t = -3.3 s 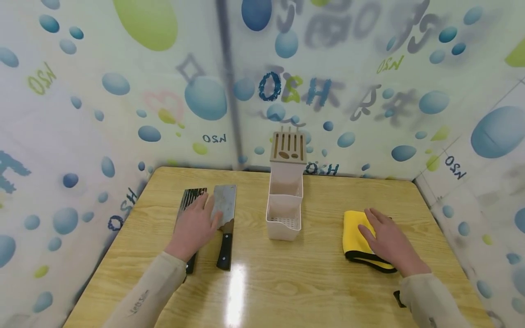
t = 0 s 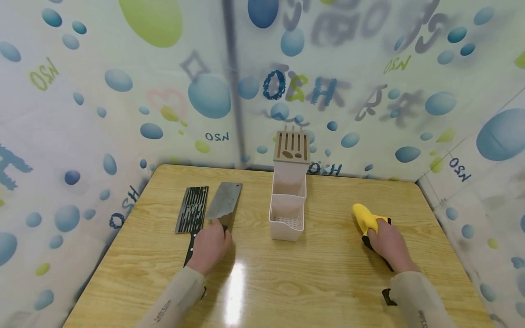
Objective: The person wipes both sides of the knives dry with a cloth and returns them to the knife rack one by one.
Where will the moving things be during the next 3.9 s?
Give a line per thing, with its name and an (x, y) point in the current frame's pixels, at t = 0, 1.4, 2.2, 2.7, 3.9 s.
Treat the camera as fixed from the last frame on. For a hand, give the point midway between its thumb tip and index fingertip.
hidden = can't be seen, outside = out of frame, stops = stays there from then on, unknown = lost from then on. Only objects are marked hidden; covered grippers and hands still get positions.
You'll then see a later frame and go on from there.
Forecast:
plain steel cleaver with black handle: (224, 210) (236, 181) (257, 177) (271, 174) (279, 173)
yellow cloth with black trim: (372, 227) (347, 205) (338, 192) (330, 176) (310, 157)
left hand: (217, 231) (229, 211) (246, 211) (255, 207) (263, 204)
right hand: (369, 229) (345, 201) (337, 189) (329, 173) (302, 166)

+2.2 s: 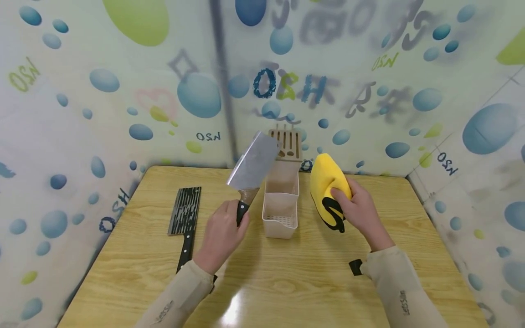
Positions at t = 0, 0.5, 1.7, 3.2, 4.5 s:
plain steel cleaver with black handle: (249, 176) (263, 172) (272, 171) stops
yellow cloth with black trim: (330, 189) (321, 173) (301, 155) (289, 171) (294, 161)
left hand: (239, 210) (248, 206) (256, 203) stops
right hand: (329, 185) (321, 170) (294, 164) (276, 188) (280, 178)

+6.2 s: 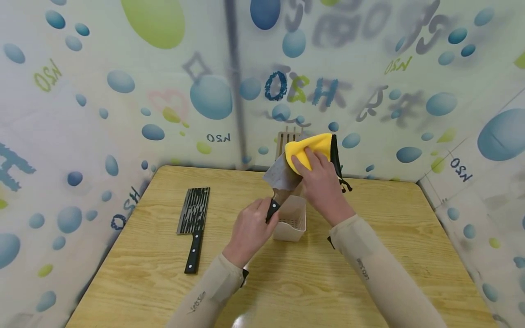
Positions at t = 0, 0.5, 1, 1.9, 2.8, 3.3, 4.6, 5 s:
yellow cloth with black trim: (312, 154) (300, 162) (291, 167) (298, 163) (307, 157) (312, 156) (314, 157) (306, 163)
right hand: (295, 165) (285, 177) (276, 186) (282, 180) (293, 173) (298, 168) (296, 168) (288, 176)

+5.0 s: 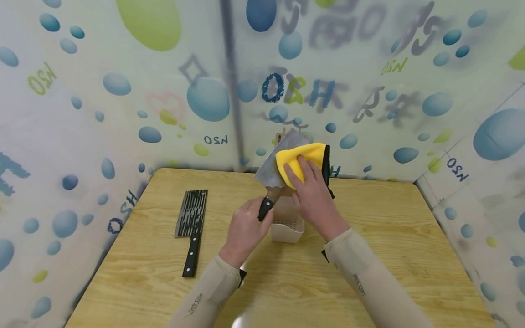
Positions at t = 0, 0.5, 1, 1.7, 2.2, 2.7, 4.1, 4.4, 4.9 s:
yellow cloth with black trim: (304, 164) (293, 171) (286, 174) (289, 167) (299, 157) (305, 149) (290, 164) (287, 170) (287, 169)
right hand: (286, 177) (277, 186) (273, 193) (277, 184) (286, 173) (291, 161) (272, 181) (270, 188) (270, 191)

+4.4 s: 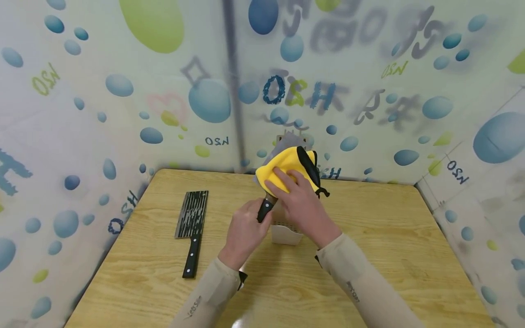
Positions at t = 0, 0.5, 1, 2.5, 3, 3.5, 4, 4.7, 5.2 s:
yellow cloth with black trim: (288, 171) (288, 170) (288, 171) (312, 158) (304, 161) (300, 164) (294, 166) (290, 170) (295, 163)
left hand: (265, 210) (266, 211) (266, 212) (267, 209) (268, 208) (271, 204) (273, 200) stops
right hand: (271, 189) (271, 192) (271, 191) (298, 169) (292, 174) (287, 179) (282, 183) (279, 188) (283, 179)

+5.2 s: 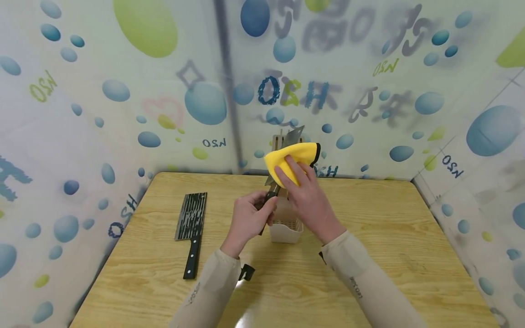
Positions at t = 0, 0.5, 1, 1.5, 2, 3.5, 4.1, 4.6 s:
yellow cloth with black trim: (291, 161) (299, 150) (304, 142) (299, 146) (288, 157) (284, 158) (291, 152) (295, 149)
right hand: (279, 178) (287, 165) (292, 154) (289, 157) (277, 172) (274, 175) (280, 168) (284, 165)

